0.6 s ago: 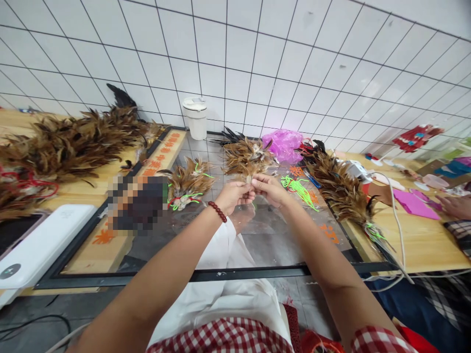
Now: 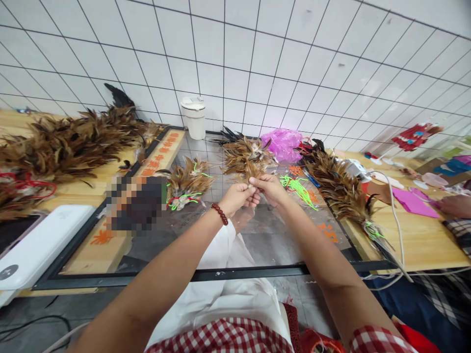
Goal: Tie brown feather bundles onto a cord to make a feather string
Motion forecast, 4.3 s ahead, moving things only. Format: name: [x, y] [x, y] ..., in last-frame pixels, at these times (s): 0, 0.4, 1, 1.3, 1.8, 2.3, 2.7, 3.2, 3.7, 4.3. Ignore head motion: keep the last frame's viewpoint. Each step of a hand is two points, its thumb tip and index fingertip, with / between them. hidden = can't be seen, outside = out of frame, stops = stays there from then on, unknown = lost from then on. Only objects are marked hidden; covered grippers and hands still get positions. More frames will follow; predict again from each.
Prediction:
small brown feather bundle: [252, 176] [250, 177] [251, 176] [228, 172] [231, 171] [246, 175] [221, 166] [224, 167] [224, 168] [237, 169]
left hand: [259, 188]/[259, 195] [255, 188]/[254, 193] [258, 188]/[257, 192] [234, 169]/[235, 171] [236, 173]/[237, 175] [251, 184]/[251, 187] [230, 167]/[230, 170] [234, 172]/[235, 177] [233, 174]/[236, 180] [244, 177]/[247, 182]
right hand: [249, 179]/[253, 186] [253, 185]/[254, 188] [248, 182]/[253, 185] [253, 180]/[251, 179] [252, 180]/[253, 182] [248, 179]/[250, 181] [249, 192]/[247, 190] [255, 175]/[257, 178] [255, 176]/[257, 179] [243, 179]/[252, 178]

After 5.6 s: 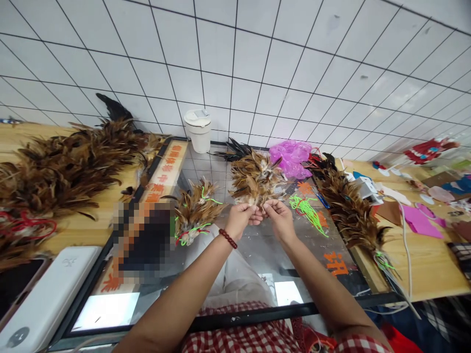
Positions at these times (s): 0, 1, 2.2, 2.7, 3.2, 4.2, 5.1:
small brown feather bundle: [255, 197] [240, 192] [258, 200] [259, 201] [261, 201] [257, 202] [254, 198]
left hand: [260, 206]/[259, 211] [250, 199]/[250, 201] [261, 208]/[262, 211] [264, 211]/[263, 214] [264, 213]/[263, 217] [262, 210]/[263, 212] [258, 205]/[258, 210]
right hand: [265, 205]/[266, 205] [271, 206]/[268, 204] [265, 209]/[265, 211] [263, 209]/[263, 212] [265, 212]/[263, 213] [257, 218]/[264, 194] [265, 208]/[265, 211]

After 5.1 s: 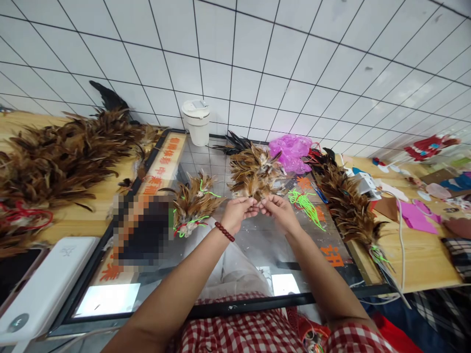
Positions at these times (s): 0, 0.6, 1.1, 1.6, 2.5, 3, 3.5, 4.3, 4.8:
small brown feather bundle: [252, 191] [243, 185] [241, 185] [256, 193] [230, 183] [231, 183] [245, 189] [240, 185] [240, 184]
left hand: [256, 199]/[256, 203] [250, 193]/[251, 197] [249, 192]/[250, 198] [263, 203]/[263, 206] [240, 186]/[240, 189] [241, 187]/[241, 191] [253, 197]/[253, 200] [250, 191]/[249, 195] [249, 193]/[249, 196]
right hand: [263, 201]/[263, 204] [259, 207]/[256, 202] [269, 196]/[269, 200] [262, 200]/[261, 201] [264, 201]/[264, 206] [267, 205]/[261, 203] [265, 201]/[264, 201] [261, 203]/[256, 197] [263, 199]/[263, 202]

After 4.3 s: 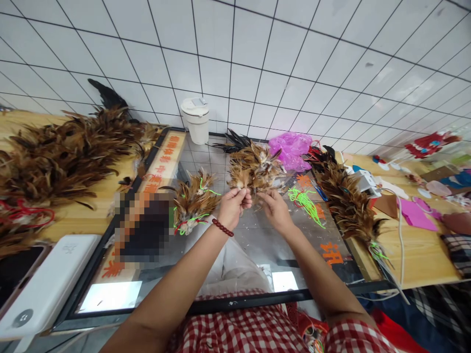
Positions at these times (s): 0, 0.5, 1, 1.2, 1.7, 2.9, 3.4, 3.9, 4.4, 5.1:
small brown feather bundle: [241, 182] [241, 182] [256, 191] [256, 191] [251, 192] [257, 191] [236, 180] [257, 189] [244, 184] [258, 190]
left hand: [250, 189]/[249, 193] [249, 190]/[249, 194] [260, 200]/[260, 204] [262, 201]/[260, 206] [257, 197]/[257, 202] [263, 203]/[261, 207] [245, 186]/[244, 189] [255, 197]/[256, 203] [250, 192]/[251, 196] [255, 200]/[254, 208]
right hand: [261, 201]/[256, 194] [263, 196]/[263, 199] [261, 199]/[261, 200] [260, 200]/[261, 201] [255, 209]/[257, 195] [262, 199]/[262, 199] [257, 212]/[258, 212] [264, 205]/[262, 206] [266, 200]/[264, 203] [267, 200]/[263, 200]

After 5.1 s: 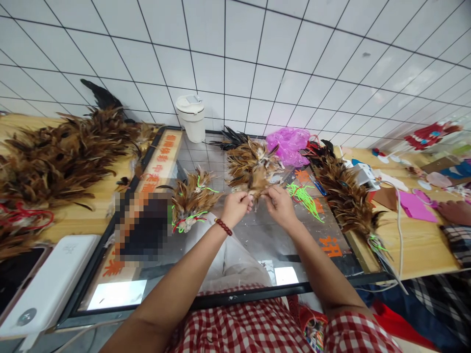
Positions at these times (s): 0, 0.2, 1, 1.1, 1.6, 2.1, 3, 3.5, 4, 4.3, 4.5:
small brown feather bundle: [255, 186] [242, 181] [257, 184] [261, 186] [242, 181] [258, 187] [263, 191] [251, 190] [248, 191] [259, 193] [270, 195]
left hand: [253, 197]/[252, 204] [248, 188]/[246, 194] [252, 197]/[252, 204] [253, 201]/[253, 209] [246, 190]/[247, 196] [257, 202]/[256, 211] [267, 205]/[265, 211] [257, 198]/[257, 201] [254, 198]/[256, 200] [264, 202]/[263, 207] [268, 208]/[266, 214]
right hand: [265, 196]/[261, 196] [262, 202]/[252, 202] [260, 202]/[258, 203] [260, 203]/[259, 202] [262, 199]/[259, 196] [262, 198]/[259, 203] [261, 197]/[263, 204] [253, 210]/[257, 183] [253, 209]/[255, 184] [260, 204]/[257, 209] [262, 202]/[262, 205]

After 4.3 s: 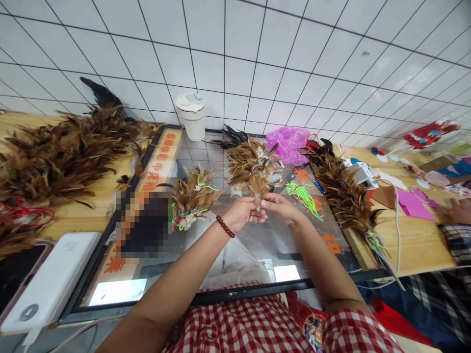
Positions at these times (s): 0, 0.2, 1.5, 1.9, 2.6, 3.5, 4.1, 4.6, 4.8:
small brown feather bundle: [258, 191] [270, 193] [248, 198] [250, 202] [250, 203] [252, 207] [252, 209] [254, 205] [253, 202]
left hand: [264, 200]/[262, 205] [268, 206]/[265, 212] [258, 191]/[255, 199] [258, 192]/[258, 199] [259, 193]/[258, 200] [263, 196]/[258, 205] [265, 197]/[261, 204] [264, 196]/[260, 206] [261, 194]/[259, 201]
right hand: [260, 202]/[257, 207] [262, 200]/[262, 203] [260, 200]/[252, 185] [262, 200]/[254, 184] [261, 203]/[254, 185] [264, 199]/[253, 189] [262, 197]/[255, 197] [263, 192]/[256, 194] [264, 193]/[256, 181]

